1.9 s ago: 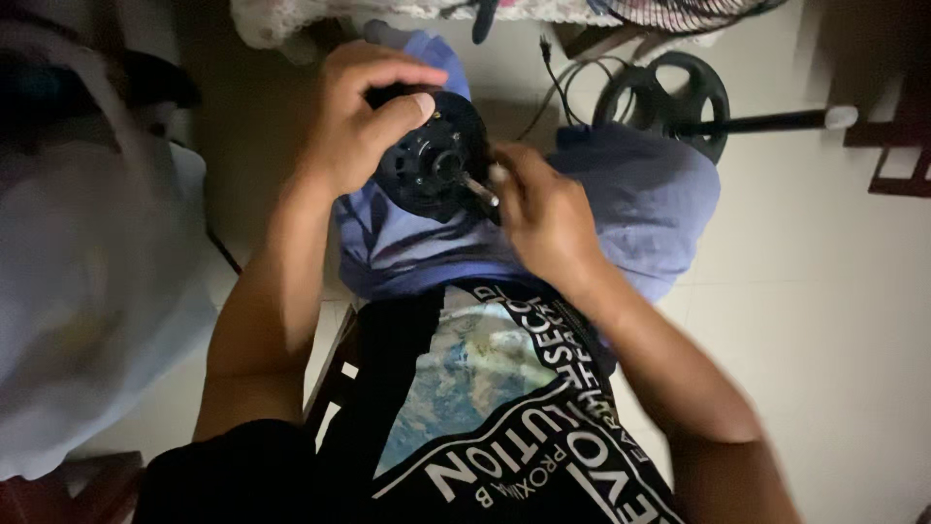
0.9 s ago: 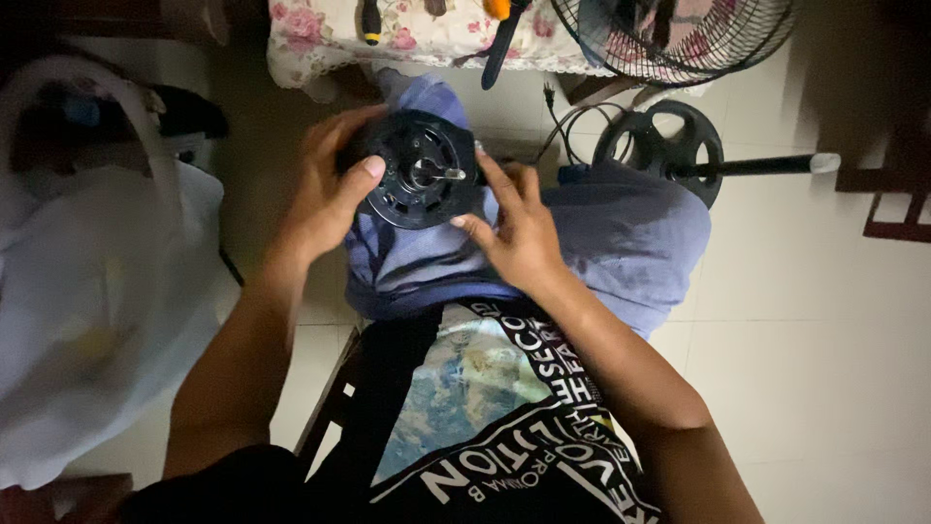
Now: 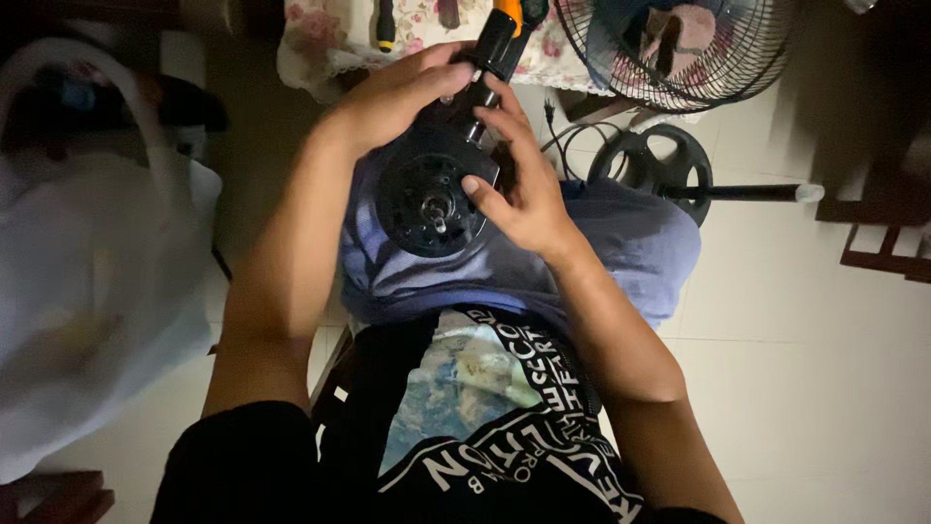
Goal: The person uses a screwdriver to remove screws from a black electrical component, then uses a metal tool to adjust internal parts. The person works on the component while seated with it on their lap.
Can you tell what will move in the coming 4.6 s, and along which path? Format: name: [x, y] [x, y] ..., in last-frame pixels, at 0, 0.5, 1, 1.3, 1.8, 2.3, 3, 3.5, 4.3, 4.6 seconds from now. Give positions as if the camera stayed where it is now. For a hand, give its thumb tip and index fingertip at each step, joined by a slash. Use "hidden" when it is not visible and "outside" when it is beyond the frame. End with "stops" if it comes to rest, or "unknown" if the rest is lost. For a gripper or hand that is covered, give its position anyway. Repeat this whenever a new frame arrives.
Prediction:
black fan motor head: [441, 172] [425, 141] [435, 159] [429, 159] [439, 162] [445, 163] [444, 171] [444, 171] [446, 166] [451, 166]
thin metal screwdriver: hidden [517, 190] [501, 240] [501, 242] [498, 244] [501, 244] [489, 226] [495, 219] stops
left hand: [461, 71]/[476, 55] outside [416, 46]/[410, 17] [406, 46]/[406, 25] [423, 72]/[414, 47] [429, 83]/[420, 57] [430, 90]/[419, 71] [412, 77]/[405, 60] [423, 95]/[403, 70] [414, 79]/[399, 57]
right hand: [467, 181]/[476, 109] [518, 208]/[507, 183] [508, 262]/[499, 236] [508, 260]/[501, 237] [505, 260]/[500, 239] [505, 260]/[506, 239] [508, 266]/[501, 227] [513, 255]/[505, 217] [519, 253]/[508, 212] [542, 240]/[523, 199]

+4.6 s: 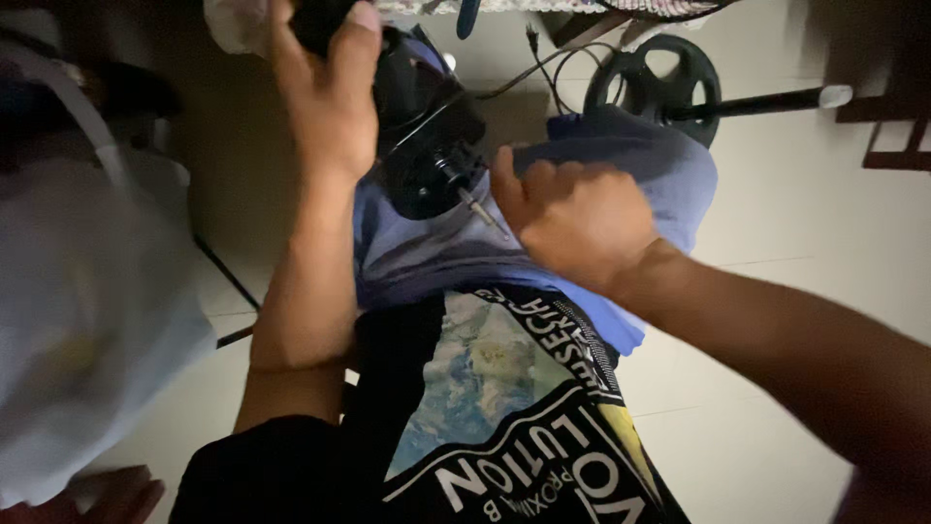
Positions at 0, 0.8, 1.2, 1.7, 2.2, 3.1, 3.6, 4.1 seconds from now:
black fan motor head: [422, 125] [415, 132] [417, 133] [431, 149] [436, 134] [413, 123] stops
thin metal screwdriver: [479, 180] [479, 193] [479, 197] [482, 211] [491, 181] [489, 186] [480, 181] [477, 181]
left hand: [361, 23]/outside [356, 42]/outside [374, 53]/[353, 16] [427, 106]/[404, 71] [409, 41]/[380, 17] [337, 24]/outside [335, 20]/outside [336, 30]/outside
right hand: [535, 202]/[509, 155] [496, 210]/[482, 207] [496, 212]/[483, 203] [499, 222]/[486, 230] [522, 214]/[507, 172] [503, 205]/[492, 205] [493, 199]/[485, 194] [493, 199]/[476, 206]

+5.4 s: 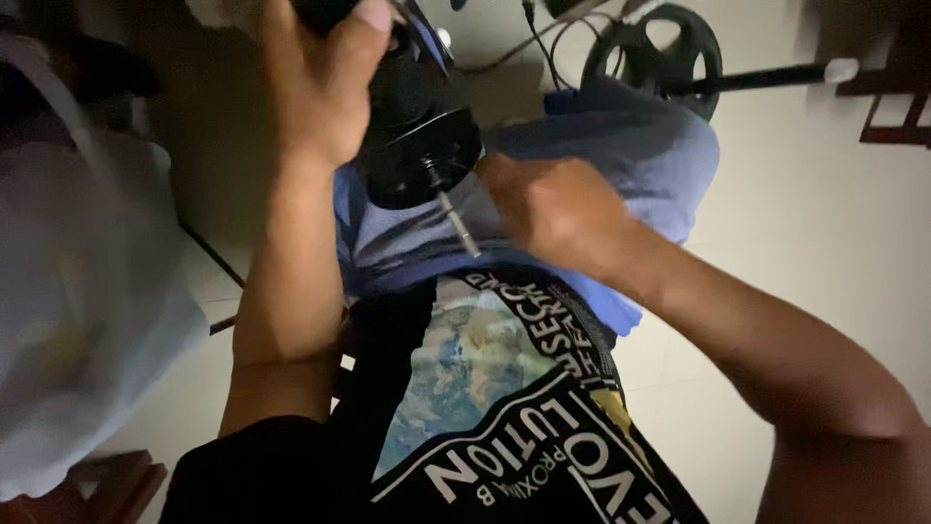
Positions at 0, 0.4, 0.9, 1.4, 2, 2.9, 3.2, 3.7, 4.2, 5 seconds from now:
thin metal screwdriver: hidden [479, 186] [477, 187] [474, 187] [465, 157] [474, 178] stops
left hand: [373, 25]/outside outside [349, 36]/outside [363, 43]/[332, 11] [329, 13]/outside [317, 16]/outside [321, 17]/outside [324, 16]/outside [337, 17]/outside [360, 23]/outside
right hand: [497, 199]/[492, 180] [491, 215]/[477, 191] [485, 206]/[466, 201] [482, 209]/[463, 216] [491, 204]/[480, 160] [497, 218]/[488, 173] [498, 217]/[486, 178] [502, 216]/[486, 180] [505, 220]/[488, 182] [495, 206]/[492, 196]

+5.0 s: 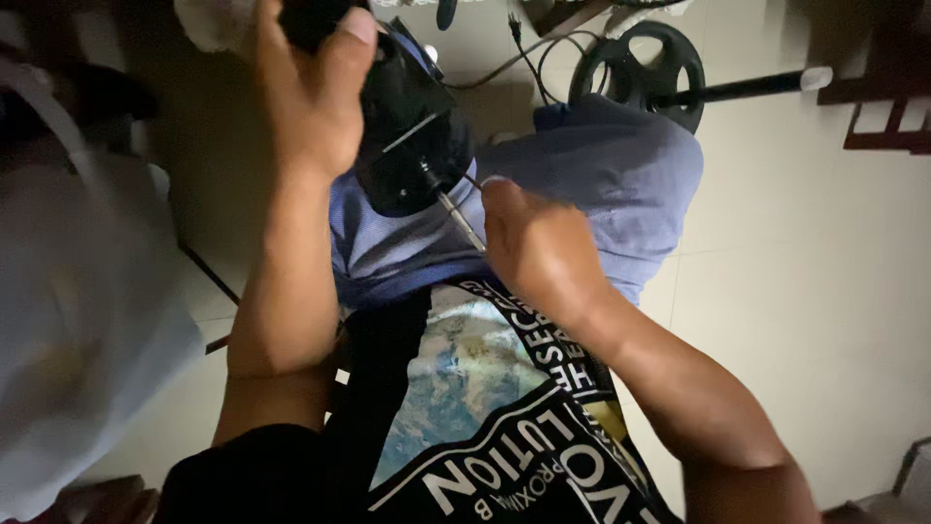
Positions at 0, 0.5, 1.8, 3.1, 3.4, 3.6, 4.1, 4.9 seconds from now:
thin metal screwdriver: [474, 183] [483, 185] [475, 187] [474, 171] [478, 160] [474, 165] [465, 177] [466, 172]
left hand: [360, 31]/outside [360, 33]/outside [344, 52]/[322, 11] [353, 45]/[315, 2] [345, 31]/outside [355, 34]/outside [325, 39]/outside [312, 45]/outside
right hand: [494, 210]/[491, 201] [498, 200]/[483, 213] [492, 205]/[483, 209] [495, 201]/[490, 169] [521, 192]/[502, 151] [505, 183]/[495, 151] [486, 189]/[468, 213] [481, 190]/[468, 186]

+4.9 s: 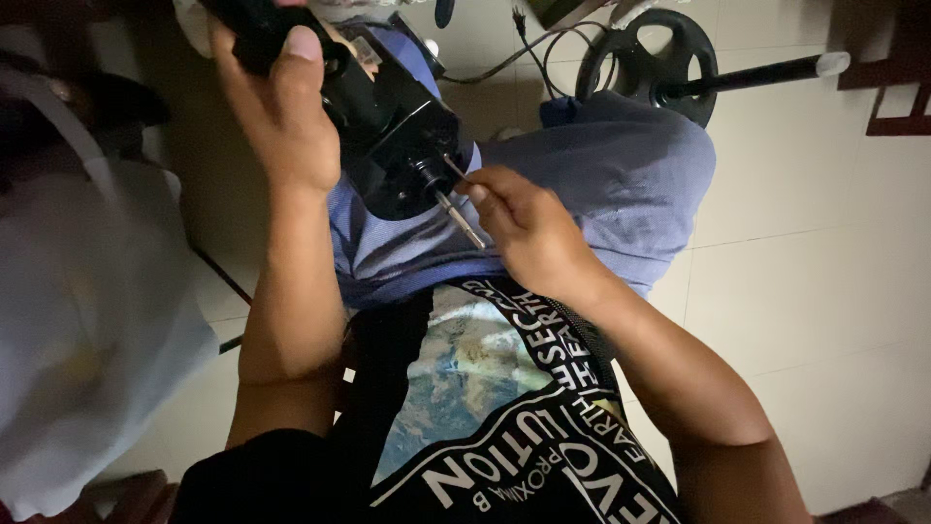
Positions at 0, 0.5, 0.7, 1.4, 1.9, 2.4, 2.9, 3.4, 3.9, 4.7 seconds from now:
black fan motor head: [387, 124] [388, 126] [391, 127] [405, 135] [397, 123] [386, 118] [374, 116] [369, 115] [371, 118] [362, 114]
thin metal screwdriver: [460, 173] [459, 175] [461, 173] [472, 178] [467, 164] [464, 165] [483, 174] [472, 173] [471, 176] [461, 172]
left hand: [302, 51]/[266, 1] [305, 53]/[277, 6] [307, 64]/[276, 15] [355, 75]/[324, 35] [313, 32]/outside [291, 37]/outside [260, 15]/outside [252, 20]/outside [257, 23]/outside [232, 5]/outside
right hand: [475, 191]/[463, 187] [478, 193]/[465, 185] [477, 192]/[467, 183] [482, 183]/[470, 184] [493, 187]/[480, 152] [486, 191]/[479, 167] [506, 213]/[500, 172] [490, 201]/[487, 178] [487, 178]/[494, 160] [478, 194]/[479, 178]

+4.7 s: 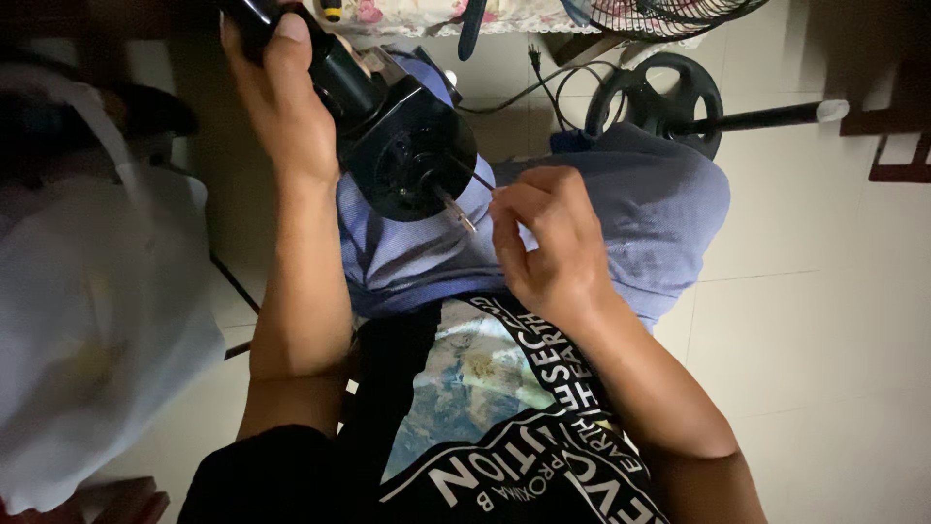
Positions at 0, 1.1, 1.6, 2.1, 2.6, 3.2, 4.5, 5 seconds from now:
black fan motor head: [393, 128] [381, 123] [356, 95] [348, 89] stops
thin metal screwdriver: [486, 185] [470, 169] [453, 126] hidden hidden hidden hidden hidden
left hand: [286, 24]/outside [277, 8]/outside outside outside outside outside outside outside
right hand: [500, 206]/[503, 191] [487, 187]/[498, 166] [464, 149]/[481, 117] [436, 108]/[430, 65] [423, 107]/[390, 48] [400, 84]/[403, 42] [428, 125]/[408, 89] [411, 130]/[411, 98]

